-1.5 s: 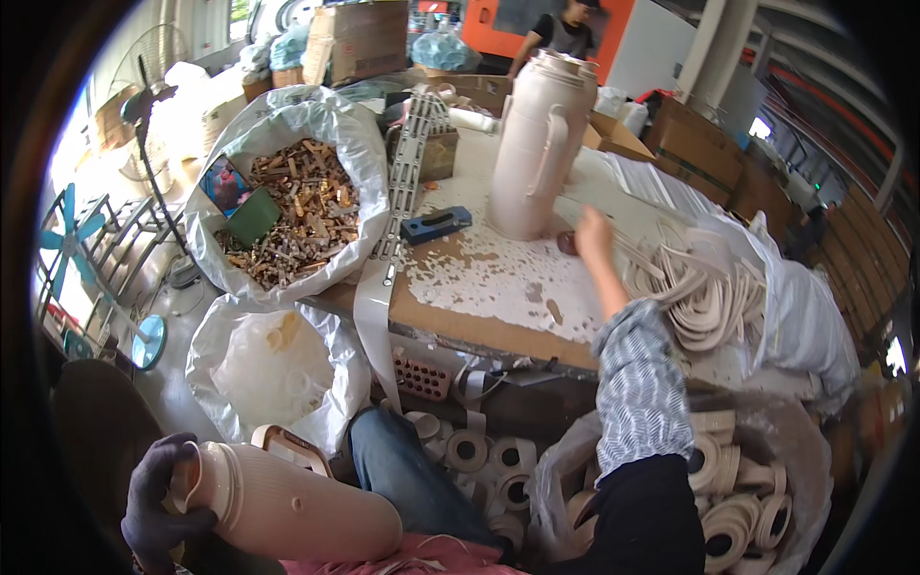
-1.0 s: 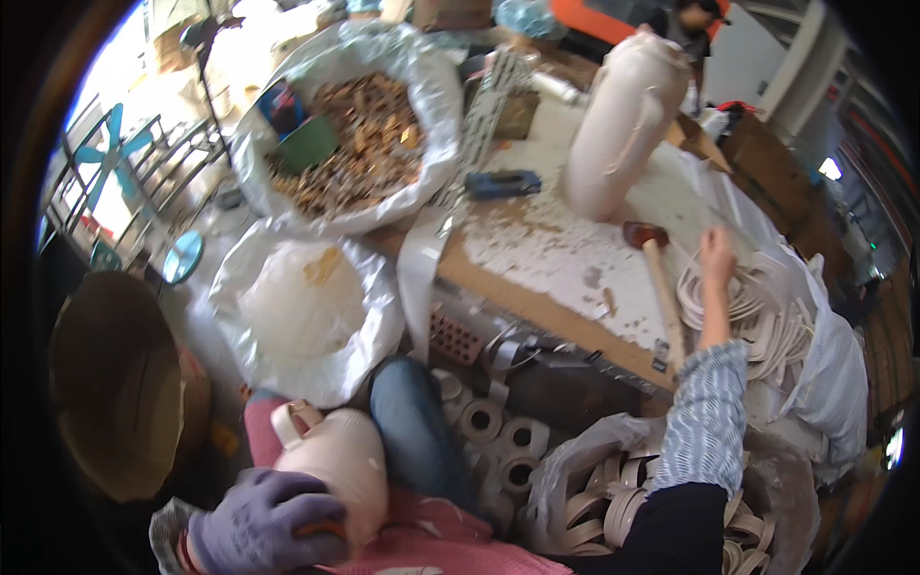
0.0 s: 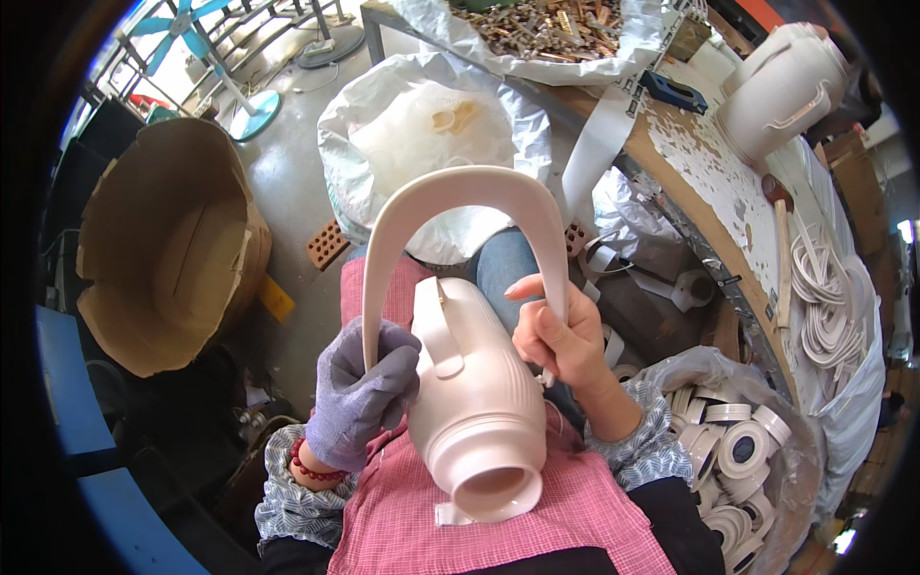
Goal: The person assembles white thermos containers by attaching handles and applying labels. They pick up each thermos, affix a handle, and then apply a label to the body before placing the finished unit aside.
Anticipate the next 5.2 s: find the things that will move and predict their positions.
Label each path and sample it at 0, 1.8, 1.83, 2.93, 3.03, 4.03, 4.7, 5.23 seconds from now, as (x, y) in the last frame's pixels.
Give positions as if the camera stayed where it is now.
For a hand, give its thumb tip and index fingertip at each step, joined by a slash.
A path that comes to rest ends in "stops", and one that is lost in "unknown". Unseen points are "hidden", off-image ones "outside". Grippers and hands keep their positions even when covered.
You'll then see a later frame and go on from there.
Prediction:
white thermos body: (477, 395) (693, 165) (722, 163) (788, 117) stops
white U-shaped carry handle: (467, 184) (587, 340) (643, 260) hidden hidden hidden hidden hidden
long strip of labels: (632, 89) (632, 89) (632, 89) (662, 93) (680, 110) (669, 138) (669, 150) (665, 144)
blue stapler-like tool: (673, 92) hidden hidden (635, 89) (639, 97) (661, 101) stops
left hand: (407, 350)/(409, 346) (334, 286)/(349, 241) (343, 289)/(357, 248) (637, 204)/(657, 185) (636, 228)/(661, 211) (584, 268)/(615, 254) (273, 376)/(253, 351) (295, 377)/(291, 367)
right hand: (543, 308)/(505, 291) (737, 163)/(720, 138) (774, 177)/(756, 154) (639, 103)/(644, 94) (648, 89)/(650, 82) (668, 74)/(678, 50) (674, 212)/(683, 198) (651, 199)/(660, 193)

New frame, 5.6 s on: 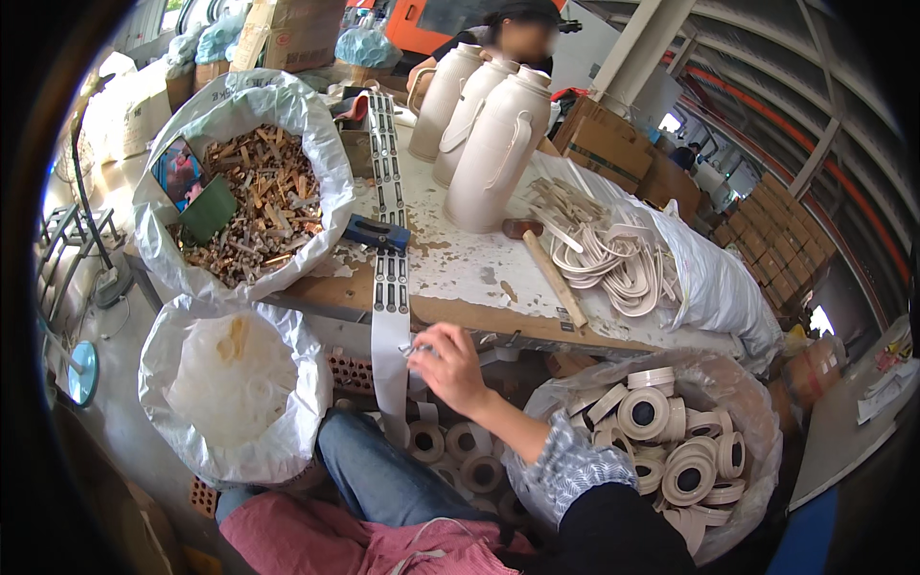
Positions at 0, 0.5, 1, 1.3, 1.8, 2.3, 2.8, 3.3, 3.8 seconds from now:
small black label: (418, 349) (296, 489) (254, 526) (264, 530) (313, 519) (263, 489) (256, 483) (270, 482) hidden
white thermos body: hidden outside outside outside (277, 516) (282, 494) (274, 491) (294, 495) (255, 562)
right hand: (411, 362)/(416, 358) (302, 470)/(291, 473) (261, 521)/(247, 525) (264, 521)/(254, 517) (316, 495)/(314, 479) (268, 476)/(273, 469) (262, 469)/(270, 465) (267, 456)/(272, 440) (290, 520)/(271, 499)

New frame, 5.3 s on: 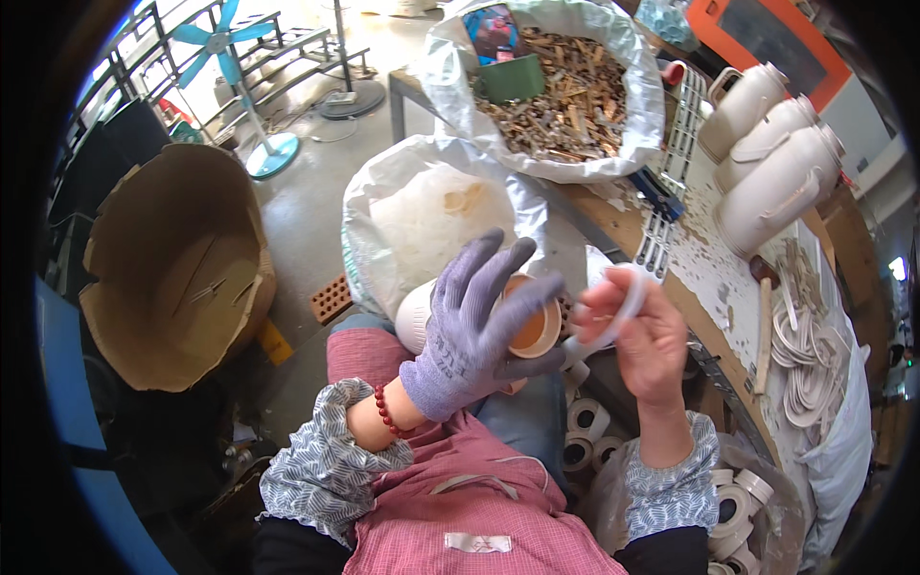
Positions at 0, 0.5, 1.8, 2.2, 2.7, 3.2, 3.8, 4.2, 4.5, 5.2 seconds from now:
white thermos body: (438, 316) (445, 314) (482, 434) (470, 442) (468, 443) (476, 436) (444, 426) (419, 412) (426, 416) (547, 419)
translucent sealing ring: (607, 309) (538, 333) hidden hidden hidden hidden hidden hidden hidden hidden
copper handle trim piece: hidden hidden (467, 317) (458, 357) (456, 371) (477, 378) hidden hidden hidden hidden
copper handle trim piece: hidden hidden hidden hidden hidden (575, 148) (452, 323) (434, 437) (427, 470) (581, 391)
left hand: (550, 349)/(556, 275) (534, 365)/(562, 278) (454, 375)/(460, 343) (447, 376)/(452, 341) (445, 390)/(451, 366) (452, 380)/(449, 377) (424, 357)/(427, 320) (409, 486)/(407, 433) (408, 489)/(408, 454) (446, 407)/(452, 351)
right hand: (618, 320)/(603, 275) (538, 355)/(533, 340) (489, 314)/(484, 297) (475, 360)/(469, 344) (478, 380)/(474, 364) (562, 165)/(566, 150) (464, 315)/(460, 303) (448, 446)/(446, 433) (444, 481)/(441, 467) (580, 407)/(579, 376)

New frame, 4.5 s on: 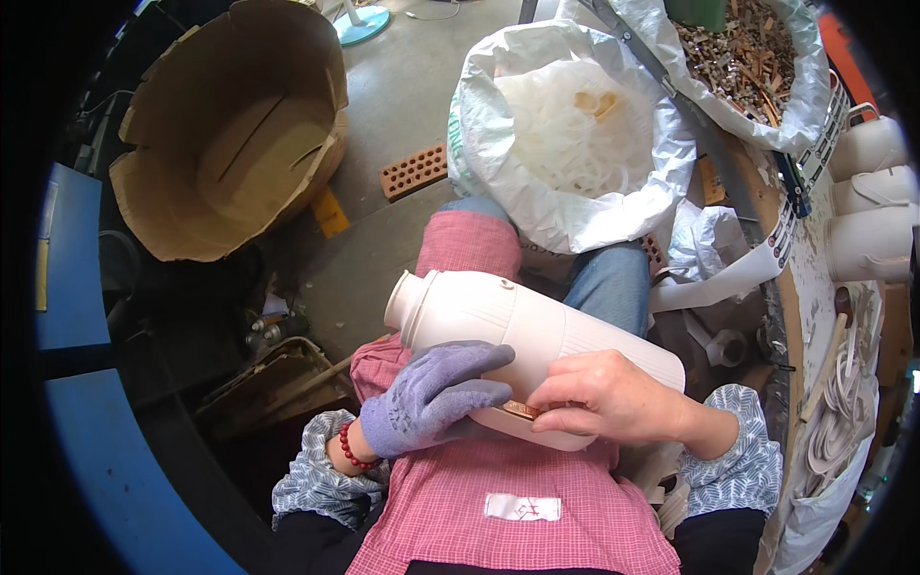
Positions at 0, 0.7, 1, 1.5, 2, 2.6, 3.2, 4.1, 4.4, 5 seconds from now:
wooden-handled mallet: (837, 338) (837, 338) (845, 314) (791, 243) (824, 321) stops
white thermos body: (535, 342) (666, 379) (755, 311) (740, 294) (677, 285) (445, 326) (516, 252) (573, 264) (462, 385) (528, 282)
copper handle trim piece: hidden hidden (791, 252) (747, 225) (706, 204) (424, 226) (471, 154) hidden hidden hidden
copper handle trim piece: (519, 410) (697, 357) (788, 258) hidden hidden hidden hidden hidden hidden hidden
round base cap with black center: hidden hidden hidden hidden hidden (605, 335) (679, 353) (750, 277) (661, 402) (674, 278)
left hand: (483, 425)/(508, 389) (569, 340)/(592, 272) (703, 182)/(699, 177) (698, 154)/(691, 154) (602, 128)/(617, 114) (313, 203)/(337, 226) (363, 176)/(396, 192) (319, 224)/(350, 226) (335, 241)/(361, 251) (342, 264)/(354, 251)
right hand: (539, 428)/(535, 408) (693, 375)/(698, 339) (836, 304)/(843, 307) (791, 253)/(796, 245) (800, 393)/(797, 390) (587, 332)/(598, 324) (686, 369)/(689, 350) (717, 340)/(746, 291) (631, 501)/(638, 509) (657, 329)/(674, 294)

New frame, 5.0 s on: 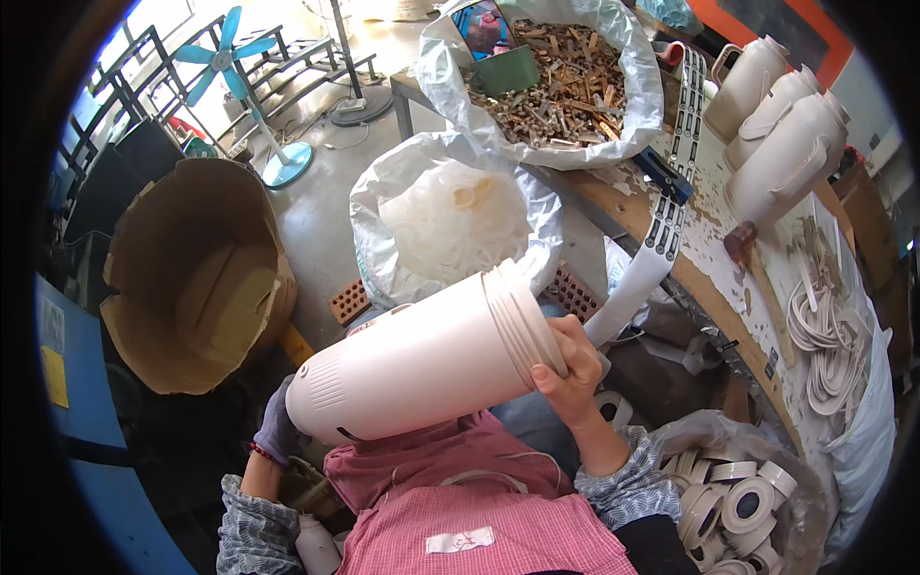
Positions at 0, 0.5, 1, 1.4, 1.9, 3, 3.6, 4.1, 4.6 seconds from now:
white thermos body: (414, 362) (415, 376) (419, 351) (420, 364) (415, 333) (465, 261) stops
round base cap with black center: (526, 322) (517, 340) (546, 315) (536, 331) (570, 305) hidden hidden hidden hidden
smartphone with lit screen: (483, 29) (483, 29) (483, 29) (483, 29) (483, 29) (476, 28) (447, 8) hidden hidden
left hand: (298, 380)/(306, 369) (320, 390)/(334, 391) (297, 363)/(315, 364) (321, 378)/(332, 376) (258, 356)/(255, 335) (446, 20)/(450, 22) (378, 4)/outside (500, 183)/(504, 171) (645, 332)/(650, 326)
right hand: (525, 368)/(533, 334) (507, 391)/(518, 354) (544, 354)/(548, 318) (525, 382)/(539, 346) (589, 318)/(568, 288) (493, 43)/(501, 43) (450, 50)/(499, 10) unknown

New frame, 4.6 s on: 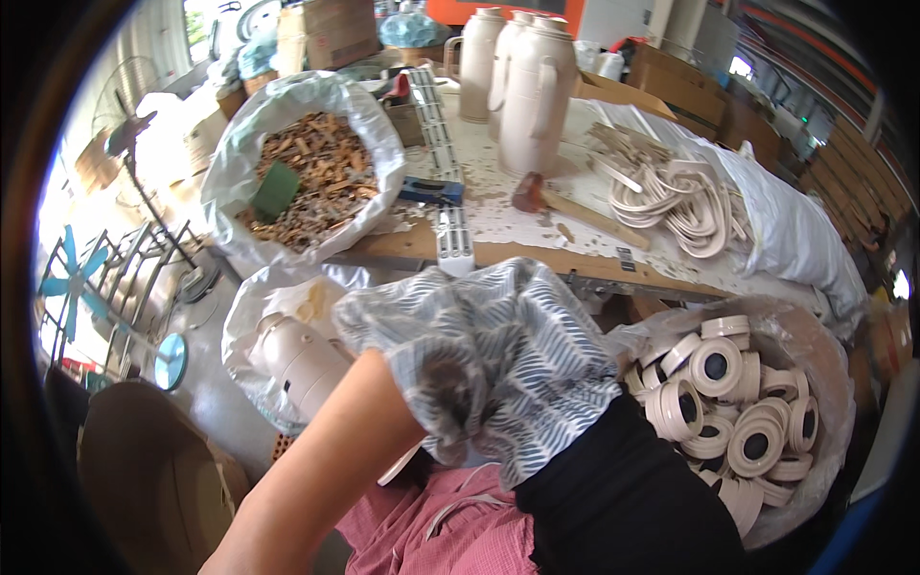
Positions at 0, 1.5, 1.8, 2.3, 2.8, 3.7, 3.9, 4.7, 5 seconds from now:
white thermos body: (309, 367) (330, 409) (314, 392) (313, 377) (388, 470) (411, 497) (414, 507) (423, 496) (320, 421)
white U-shaped carry handle: hidden hidden hidden hidden (527, 316) (338, 351) (315, 387) (310, 396) (139, 547)
left hand: (457, 325)/(466, 317) (247, 326)/(252, 324) (242, 337)/(230, 358) (244, 334)/(231, 346) (420, 515)/(420, 487) (349, 462)/(339, 460) (342, 488)/(337, 498) (329, 489)/(334, 481) (233, 451)/(243, 452)

